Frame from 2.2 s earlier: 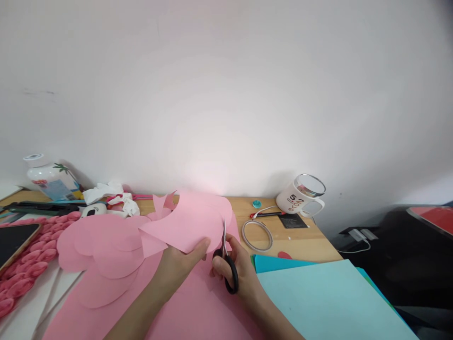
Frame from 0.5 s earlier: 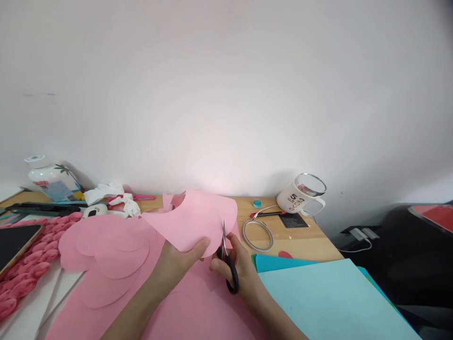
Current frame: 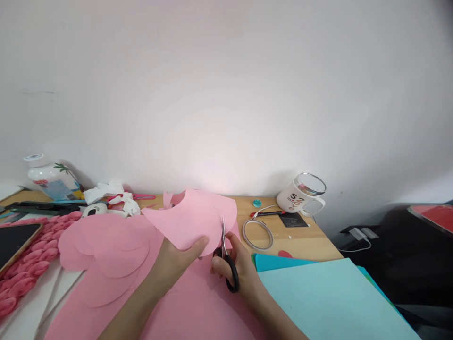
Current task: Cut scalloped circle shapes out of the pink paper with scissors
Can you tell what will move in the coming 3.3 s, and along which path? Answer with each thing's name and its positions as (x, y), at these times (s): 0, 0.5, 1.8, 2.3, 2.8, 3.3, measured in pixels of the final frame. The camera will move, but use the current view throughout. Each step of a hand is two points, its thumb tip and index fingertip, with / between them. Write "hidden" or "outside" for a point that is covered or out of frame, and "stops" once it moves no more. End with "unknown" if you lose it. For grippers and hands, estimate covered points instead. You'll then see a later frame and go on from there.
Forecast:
left hand: (206, 234)/(202, 231) (206, 233)/(204, 231) (211, 241)/(209, 247) stops
right hand: (209, 260)/(216, 236) (210, 261)/(216, 239) (206, 266)/(213, 245) (206, 264)/(211, 244) (207, 264)/(211, 252) (208, 262)/(212, 252)

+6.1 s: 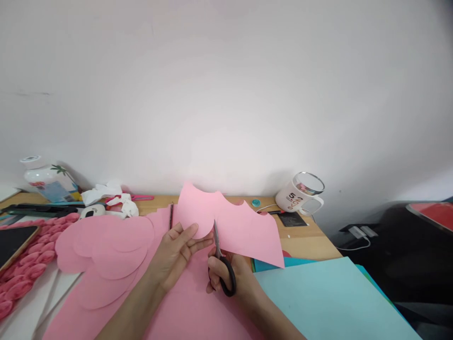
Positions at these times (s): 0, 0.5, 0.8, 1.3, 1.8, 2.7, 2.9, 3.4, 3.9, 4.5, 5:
left hand: (199, 225)/(201, 227) (200, 225)/(204, 227) (206, 234)/(207, 234) (208, 238)/(208, 242) (208, 238)/(209, 238) (208, 239)/(208, 241) (208, 239)/(207, 242) (207, 238)/(207, 241) (206, 233)/(206, 236) (206, 233)/(205, 233) (204, 231)/(202, 232)
right hand: (207, 260)/(213, 269) (206, 260)/(204, 266) (210, 256)/(208, 258) (211, 258)/(214, 261) (210, 262)/(211, 256) (211, 257)/(216, 257) (211, 257)/(215, 254) (211, 256)/(216, 255) (207, 260)/(216, 258) (207, 260)/(216, 261) (208, 260)/(217, 263)

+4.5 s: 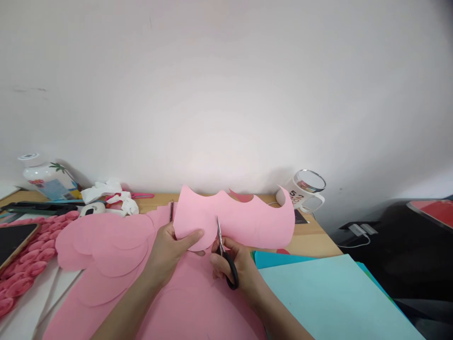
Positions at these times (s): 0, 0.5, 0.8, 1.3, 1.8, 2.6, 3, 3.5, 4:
left hand: (206, 231)/(205, 231) (204, 229)/(202, 229) (203, 227)/(201, 223) (212, 234)/(211, 242) (213, 243)/(204, 257) (211, 241)/(203, 252) (209, 239)/(201, 247) (209, 238)/(200, 242) (208, 235)/(203, 245)

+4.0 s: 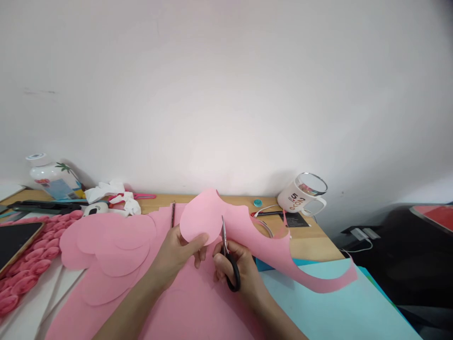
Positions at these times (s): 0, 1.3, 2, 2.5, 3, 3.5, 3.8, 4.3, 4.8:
pink paper sheet with scalloped edge: (236, 225) (233, 225) (233, 224) (233, 225) (232, 225) (231, 224) (230, 223) (225, 224) (222, 220)
left hand: (210, 236)/(205, 246) (212, 247)/(206, 259) (212, 248)/(207, 257) (210, 247)/(209, 255) (209, 246)/(209, 251) (209, 245)/(205, 248) (204, 239)/(199, 244) (210, 238)/(201, 255) (212, 241)/(206, 255)
right hand: (215, 258)/(218, 264) (212, 258)/(217, 256) (213, 256)/(216, 259) (213, 255)/(216, 259) (214, 254)/(216, 258) (216, 255)/(218, 259) (217, 257)/(218, 260) (208, 263)/(212, 266) (210, 258)/(210, 257)

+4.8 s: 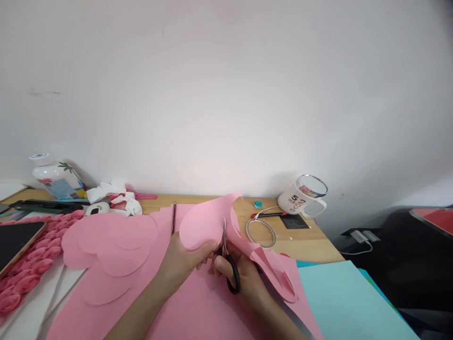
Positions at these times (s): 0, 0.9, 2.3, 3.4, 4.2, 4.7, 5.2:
black-handled scissors: (225, 254) (225, 254) (226, 254) (226, 254) (259, 266) (228, 256) (221, 258)
pink paper sheet with scalloped edge: (223, 221) (222, 221) (219, 221) (217, 220) (211, 219) stops
left hand: (213, 241)/(207, 255) (214, 241)/(205, 255) (212, 243)/(204, 254) (207, 237)/(194, 258) (199, 228)/(197, 241) (203, 225)/(207, 220) (203, 228)/(206, 222)
right hand: (211, 258)/(211, 257) (212, 260)/(218, 261) (214, 260)/(218, 263) (216, 260)/(217, 265) (278, 277)/(240, 285) (235, 256)/(215, 264) (215, 267)/(209, 264)

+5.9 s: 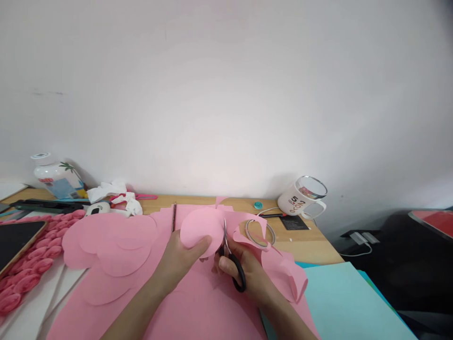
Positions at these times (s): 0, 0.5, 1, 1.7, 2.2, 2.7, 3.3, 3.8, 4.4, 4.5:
pink paper sheet with scalloped edge: (211, 229) (209, 229) (208, 229) (205, 229) (203, 228) (202, 227) (201, 227) (201, 227) stops
left hand: (214, 237)/(213, 241) (214, 236)/(211, 248) (213, 236)/(211, 245) (211, 237)/(205, 254) (208, 237)/(204, 252) (209, 235)/(203, 253) (208, 234)/(202, 253) (207, 232)/(201, 252) (208, 229)/(212, 248) (210, 231)/(210, 250)

